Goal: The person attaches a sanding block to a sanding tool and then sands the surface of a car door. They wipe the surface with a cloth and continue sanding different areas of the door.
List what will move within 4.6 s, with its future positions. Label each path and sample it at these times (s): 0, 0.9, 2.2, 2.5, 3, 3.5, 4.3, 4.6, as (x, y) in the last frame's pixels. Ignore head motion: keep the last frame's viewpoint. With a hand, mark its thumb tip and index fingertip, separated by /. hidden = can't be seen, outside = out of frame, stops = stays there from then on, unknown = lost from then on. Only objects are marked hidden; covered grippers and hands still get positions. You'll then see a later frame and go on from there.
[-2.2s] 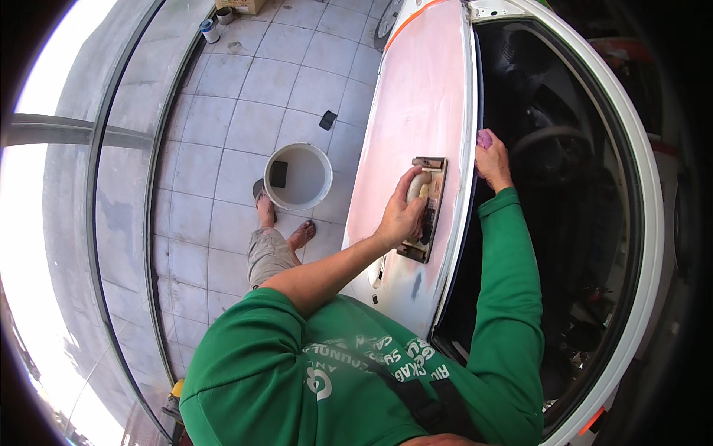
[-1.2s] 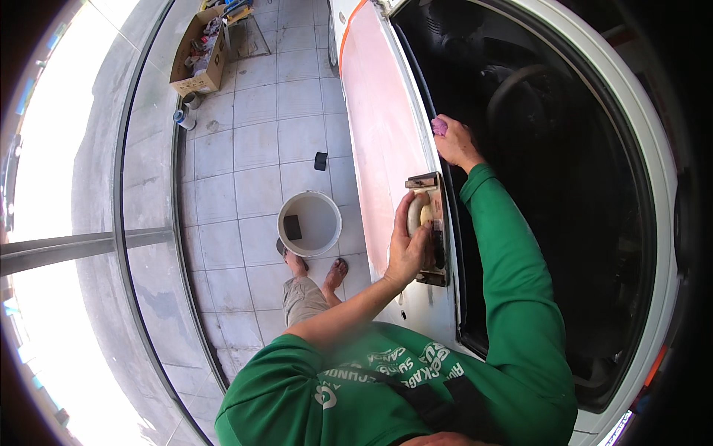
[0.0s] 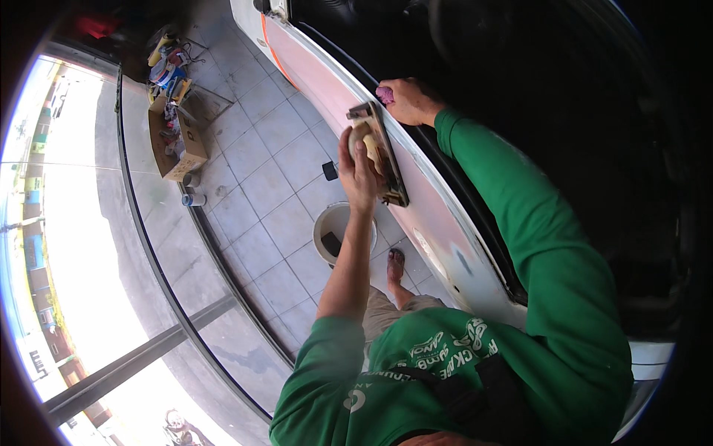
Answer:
hand sanding block with cream handle: (377, 154) (422, 204) (346, 126) (402, 181) (391, 168) (389, 162) (393, 156) (372, 126)
pink wiping cloth: (384, 95) (390, 97) (389, 81) (404, 83) (398, 84) (397, 87) (402, 85) (394, 83)
left hand: (357, 143)/(352, 131) (394, 179)/(377, 162) (332, 121)/(321, 112) (379, 163)/(364, 150) (371, 153)/(355, 138) (364, 146)/(350, 134) (375, 146)/(358, 133) (348, 118)/(336, 110)
right hand: (383, 98)/(378, 92) (388, 102)/(385, 90) (385, 91)/(388, 84) (394, 93)/(396, 84) (393, 92)/(394, 85) (391, 94)/(390, 87) (393, 93)/(391, 83) (386, 90)/(385, 84)

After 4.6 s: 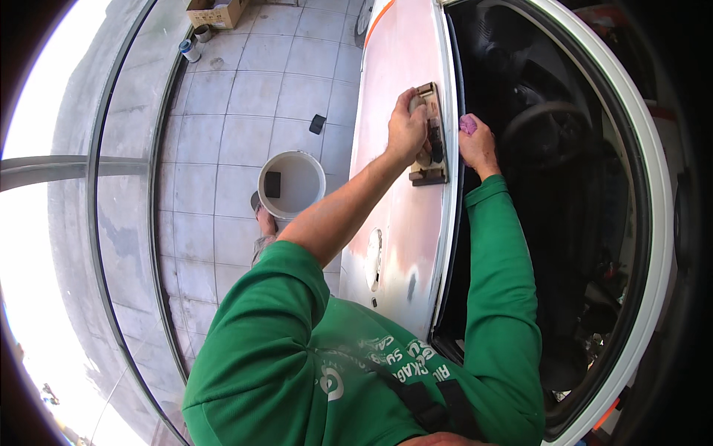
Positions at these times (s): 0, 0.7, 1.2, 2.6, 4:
hand sanding block with cream handle: (428, 134) (413, 169) (374, 117) (251, 5) outside
pink wiping cloth: (467, 124) (470, 129) (460, 130) (428, 190) outside
left hand: (421, 112)/(414, 96) (412, 154)/(413, 133) (380, 100)/(380, 79) (240, 5)/(253, 1) outside
right hand: (458, 123)/(459, 118) (460, 129)/(465, 123) (458, 128)/(462, 120) (443, 175)/(437, 207) outside

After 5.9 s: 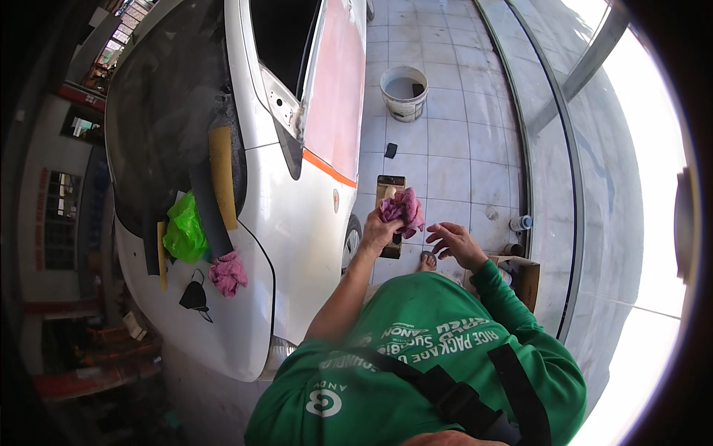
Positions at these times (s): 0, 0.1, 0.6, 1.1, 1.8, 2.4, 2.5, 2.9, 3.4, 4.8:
hand sanding block with cream handle: (390, 215) (394, 202) (394, 158) (400, 109) (498, 104) (482, 115) (480, 114) (479, 108) (464, 89) (435, 114)
pink wiping cloth: (403, 211) (412, 201) (434, 184) (407, 157) (496, 123) (485, 132) (483, 131) (482, 124) (451, 98) hidden
left hand: (405, 218)/(403, 203) (412, 209)/(409, 195) (413, 158)/(408, 148) (410, 119)/(406, 106) (325, 24)/(309, 22) (323, 27)/(307, 25) (323, 26)/(307, 25) (325, 26)/(309, 24) (373, 40)/(357, 26) (405, 119)/(401, 120)
right hand: (439, 225)/(430, 229) (445, 201)/(429, 206) (434, 162)/(428, 166) (402, 135)/(399, 136) (493, 108)/(491, 113) (481, 120)/(480, 127) (479, 119)/(477, 126) (478, 113)/(476, 120) (457, 85)/(454, 91) (441, 110)/(441, 115)

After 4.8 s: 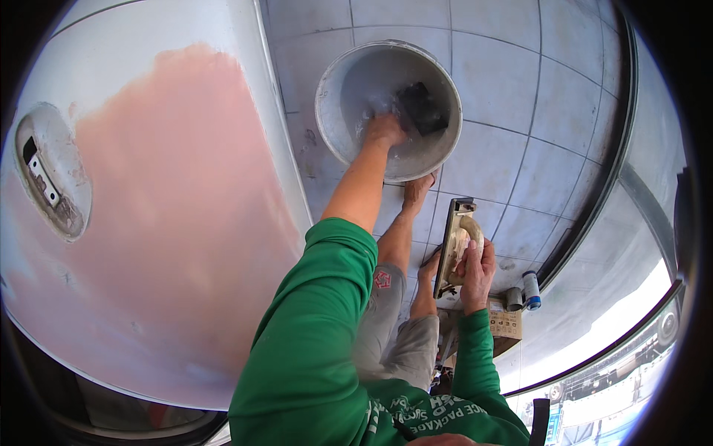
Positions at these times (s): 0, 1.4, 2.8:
hand sanding block with cream handle: (457, 246) (288, 365) (290, 253)
pink wiping cloth: hidden (205, 405) (96, 359)
left hand: (404, 135)/(396, 125) (196, 407)/(186, 409) (91, 387)/(75, 375)
right hand: (474, 241)/(471, 238) (293, 364)/(290, 354) (308, 241)/(305, 235)

